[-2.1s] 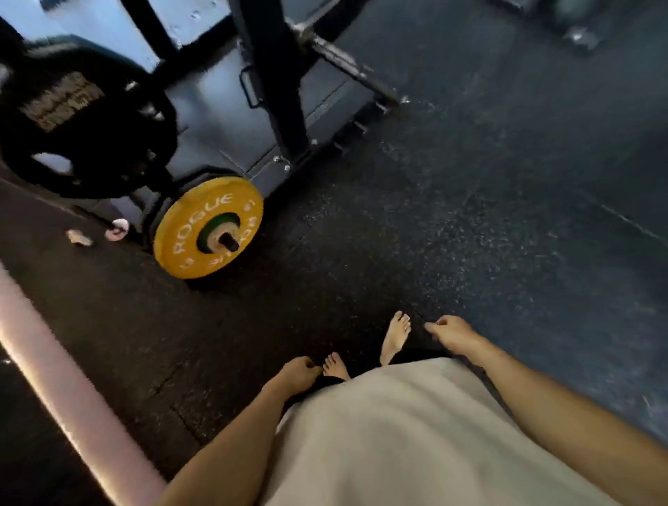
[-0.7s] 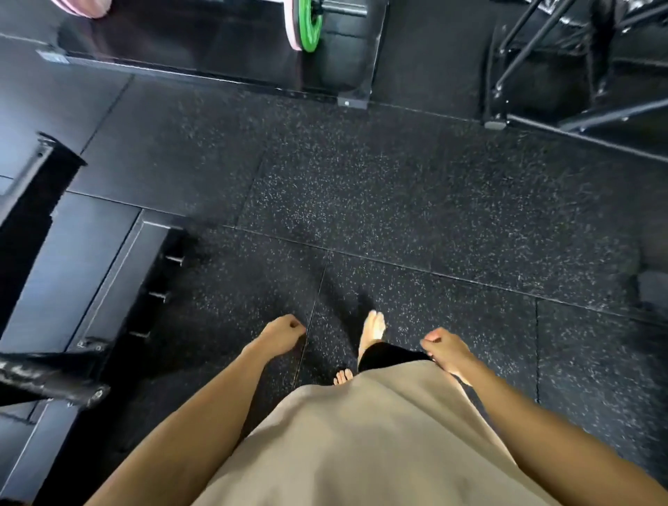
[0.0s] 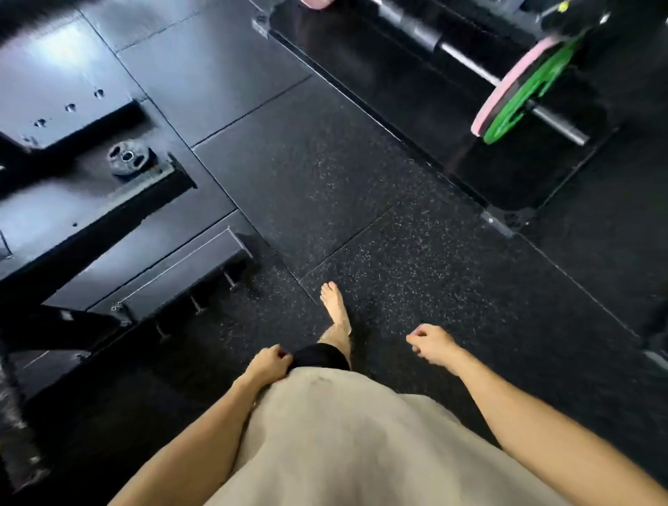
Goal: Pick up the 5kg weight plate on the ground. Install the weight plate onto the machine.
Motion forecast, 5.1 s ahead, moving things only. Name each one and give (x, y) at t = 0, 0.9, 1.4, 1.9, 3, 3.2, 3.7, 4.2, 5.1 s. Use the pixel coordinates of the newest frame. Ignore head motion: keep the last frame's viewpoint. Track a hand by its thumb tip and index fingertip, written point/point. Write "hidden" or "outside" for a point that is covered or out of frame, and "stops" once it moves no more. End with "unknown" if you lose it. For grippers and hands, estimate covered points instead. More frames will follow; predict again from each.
black 5kg Hammer Strength weight plate: (128, 157) (128, 157) (128, 157) (128, 157) (127, 157) (132, 160) (130, 156) (60, 97) outside
left hand: (289, 352)/(284, 355) (233, 131)/(233, 142) (180, 106)/(186, 118) (85, 76)/(91, 79) (139, 162)/(141, 173) (141, 163)/(142, 173) (128, 160)/(138, 173) (45, 106)/(43, 109) outside
right hand: (406, 336)/(409, 343) (295, 80)/(298, 82) (204, 38)/(208, 43) (109, 19)/(116, 23) (114, 150)/(111, 147) (116, 150)/(111, 148) (121, 137)/(121, 136) (63, 77)/(69, 80) outside

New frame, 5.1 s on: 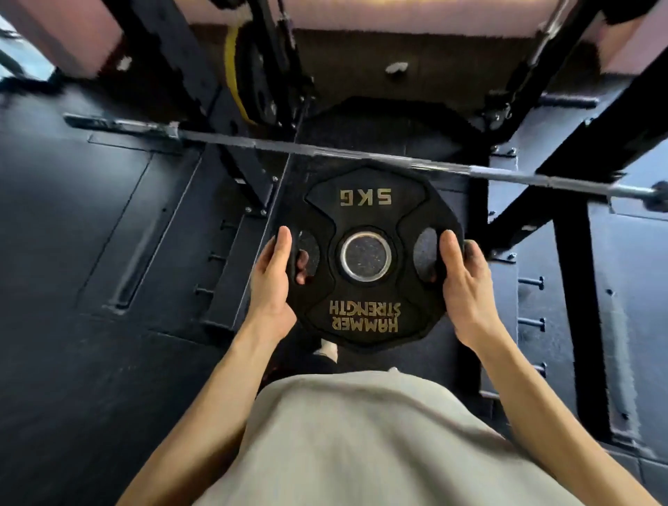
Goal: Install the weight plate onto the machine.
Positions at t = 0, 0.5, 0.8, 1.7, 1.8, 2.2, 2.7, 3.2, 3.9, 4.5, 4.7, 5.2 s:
black 5kg Hammer Strength weight plate: (365, 256) (79, 426) outside outside outside outside outside outside outside outside outside outside
left hand: (282, 233)/(297, 248) outside outside outside outside outside outside outside outside outside outside outside
right hand: (440, 233)/(440, 261) (87, 380)/(129, 395) outside outside outside outside outside outside outside outside outside outside

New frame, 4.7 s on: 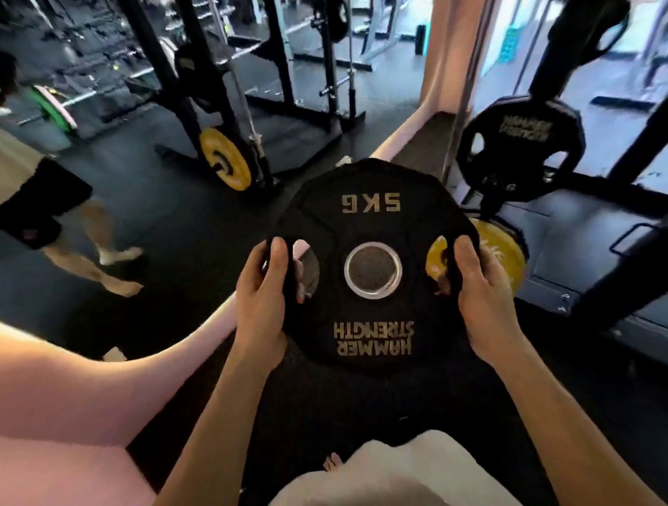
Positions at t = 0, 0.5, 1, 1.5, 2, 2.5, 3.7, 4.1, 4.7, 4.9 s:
black 5kg Hammer Strength weight plate: (373, 270) (476, 159) outside outside outside outside stops
left hand: (284, 240)/(301, 252) (415, 105)/(427, 114) outside outside outside outside outside outside outside outside
right hand: (458, 229)/(436, 250) (577, 138)/(556, 162) outside outside outside outside outside outside outside outside

